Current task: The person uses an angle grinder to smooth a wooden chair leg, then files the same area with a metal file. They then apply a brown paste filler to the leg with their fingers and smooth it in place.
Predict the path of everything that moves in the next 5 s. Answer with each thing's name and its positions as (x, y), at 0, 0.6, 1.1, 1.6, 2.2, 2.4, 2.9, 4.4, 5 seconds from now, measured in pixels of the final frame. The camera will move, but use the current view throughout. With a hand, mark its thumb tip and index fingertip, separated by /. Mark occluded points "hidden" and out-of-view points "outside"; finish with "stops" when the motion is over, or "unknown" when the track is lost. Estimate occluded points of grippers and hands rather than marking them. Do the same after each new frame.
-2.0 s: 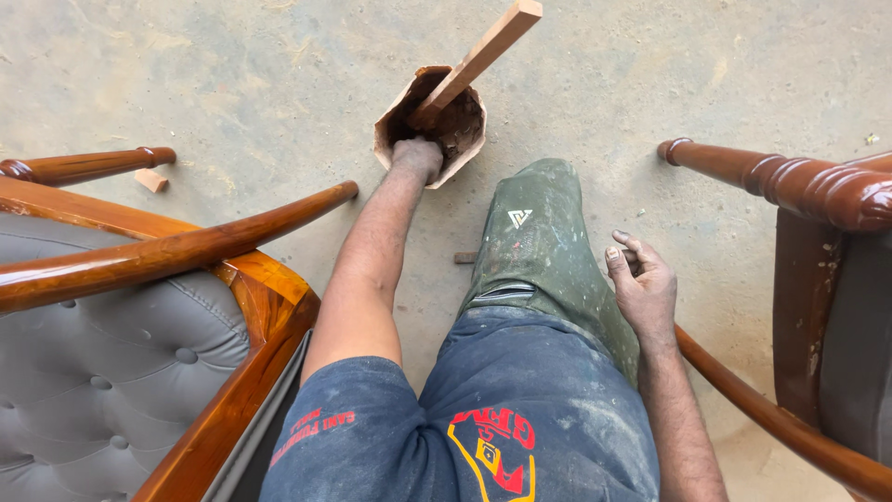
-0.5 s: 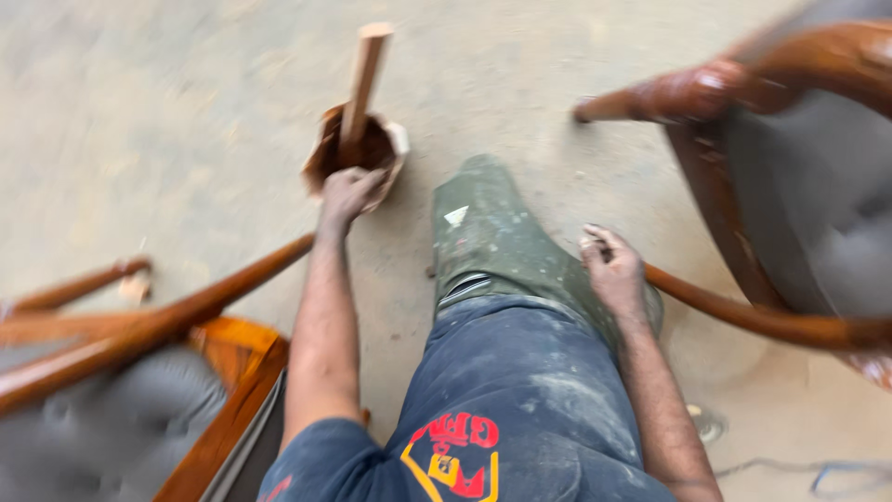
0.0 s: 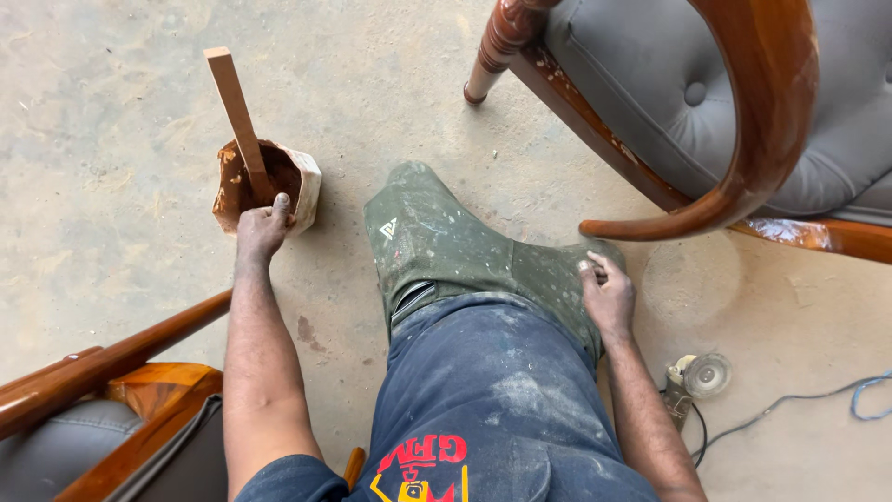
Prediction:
dab of brown filler paste: hidden hidden hidden (505, 127) hidden hidden hidden (525, 52) (528, 101)
left hand: (294, 181)/(296, 209) (358, 161)/(369, 179) (459, 175)/(456, 177) (515, 142)/(506, 124) (533, 75)/(531, 40) (536, 73)/(536, 30) (518, 84)/(529, 36) (531, 106)/(525, 46) (519, 140)/(529, 95)
right hand: (581, 265)/(588, 254) (562, 234)/(570, 218) (548, 261)/(554, 240) (572, 304)/(582, 292) (580, 299)/(590, 288) (579, 298)/(589, 287) (580, 296)/(589, 287) (578, 294)/(587, 283) (567, 274)/(568, 266)

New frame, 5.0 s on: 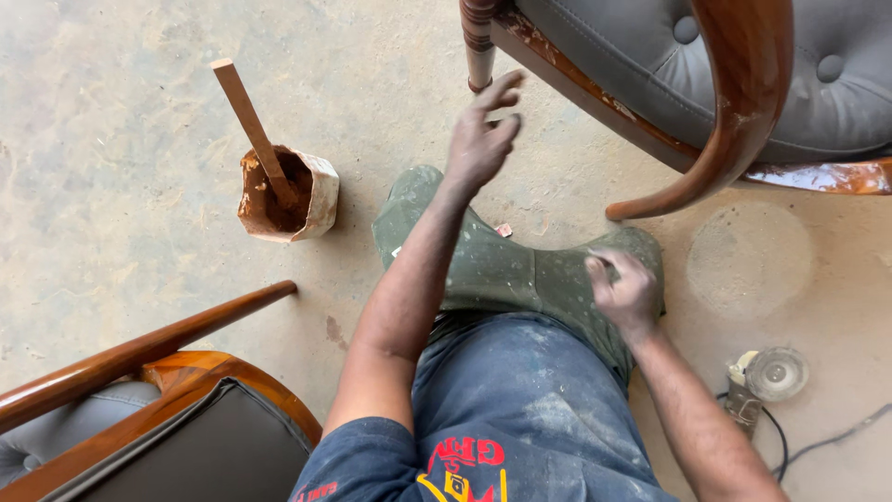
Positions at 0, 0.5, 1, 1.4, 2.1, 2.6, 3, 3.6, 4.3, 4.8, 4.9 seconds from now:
dab of brown filler paste: (521, 74) (423, 146) (418, 146) (417, 146) (420, 145) (418, 145) (416, 145) (419, 146) (502, 64) (534, 40) hidden
left hand: (516, 117)/(522, 68) (446, 162)/(423, 130) (440, 162)/(418, 131) (440, 159)/(417, 129) (440, 154)/(418, 127) (443, 149)/(420, 125) (442, 148)/(417, 124) (443, 147)/(418, 123) (504, 93)/(503, 60) (536, 80)/(530, 34) (535, 85)/(531, 34)
right hand: (584, 257)/(589, 249) (456, 148)/(534, 134) (456, 137)/(529, 98) (452, 146)/(530, 113) outside/(480, 38) outside/(468, 31) (542, 0)/(479, 36) (369, 62)/(446, 84) (544, 243)/(581, 269) (602, 274)/(622, 301) (603, 274)/(623, 300)

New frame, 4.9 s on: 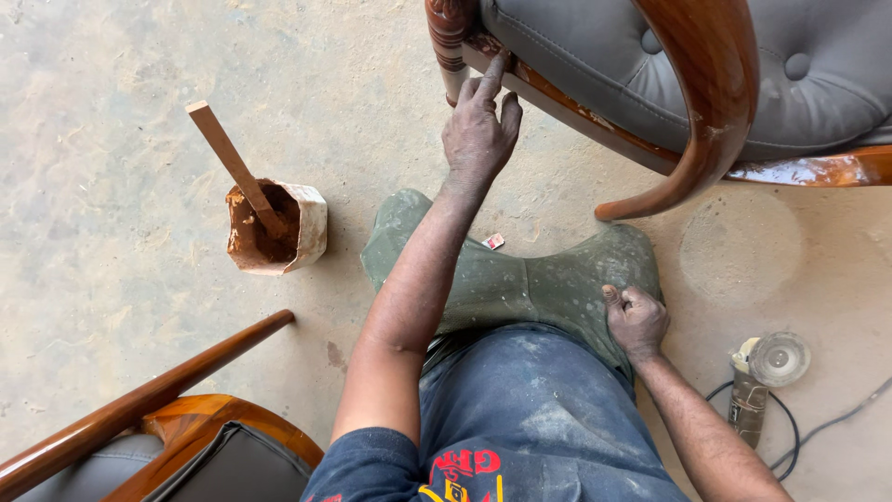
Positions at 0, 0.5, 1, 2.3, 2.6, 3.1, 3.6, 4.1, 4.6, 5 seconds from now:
left hand: (511, 98)/(502, 49) (519, 112)/(516, 58) (514, 115)/(522, 77) (573, 155)/(591, 111) (570, 155)/(589, 109) (569, 162)/(593, 110) (568, 164)/(578, 114) (574, 165)/(587, 113) (570, 162)/(599, 122) (557, 147)/(597, 115)

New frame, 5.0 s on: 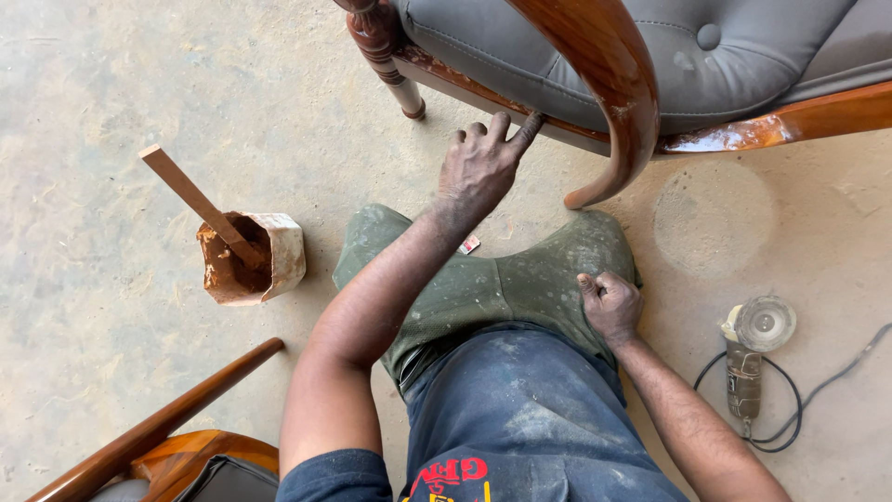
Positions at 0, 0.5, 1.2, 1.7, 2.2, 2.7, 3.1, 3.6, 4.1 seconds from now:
left hand: (507, 145)/(539, 109) (475, 131)/(500, 93) (521, 154)/(533, 113) (555, 171)/(584, 137) (554, 164)/(595, 131) (548, 178)/(577, 145) (550, 156)/(592, 134) (546, 169)/(571, 142) (542, 160)/(580, 130)

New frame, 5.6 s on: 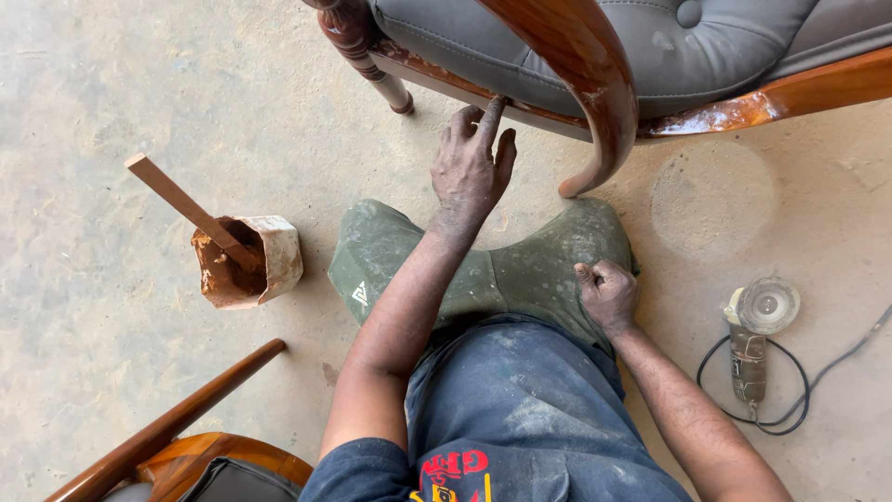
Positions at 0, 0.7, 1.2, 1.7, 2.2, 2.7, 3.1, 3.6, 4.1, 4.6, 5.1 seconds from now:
left hand: (510, 133)/(497, 96) (505, 143)/(504, 96) (502, 142)/(516, 100) (482, 125)/(518, 94) (449, 113)/(489, 82) (453, 124)/(473, 81) (464, 128)/(472, 82) (488, 150)/(495, 110) (492, 150)/(485, 107) (435, 98)/(434, 60) (426, 111)/(422, 69)

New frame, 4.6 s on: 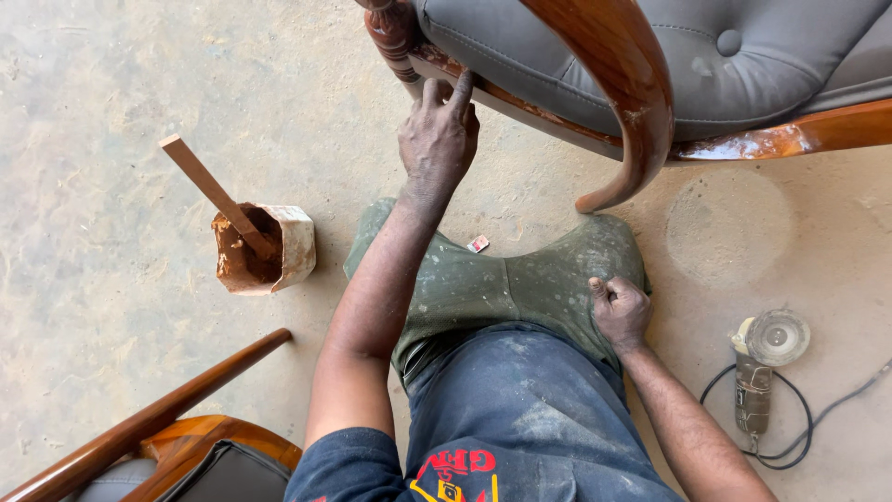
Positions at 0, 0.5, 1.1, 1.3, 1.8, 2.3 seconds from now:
left hand: (466, 106)/(469, 69) (456, 117)/(456, 77) (426, 99)/(423, 57) (424, 83)/(424, 39) (494, 165)/(505, 133) (694, 220)/(677, 150)

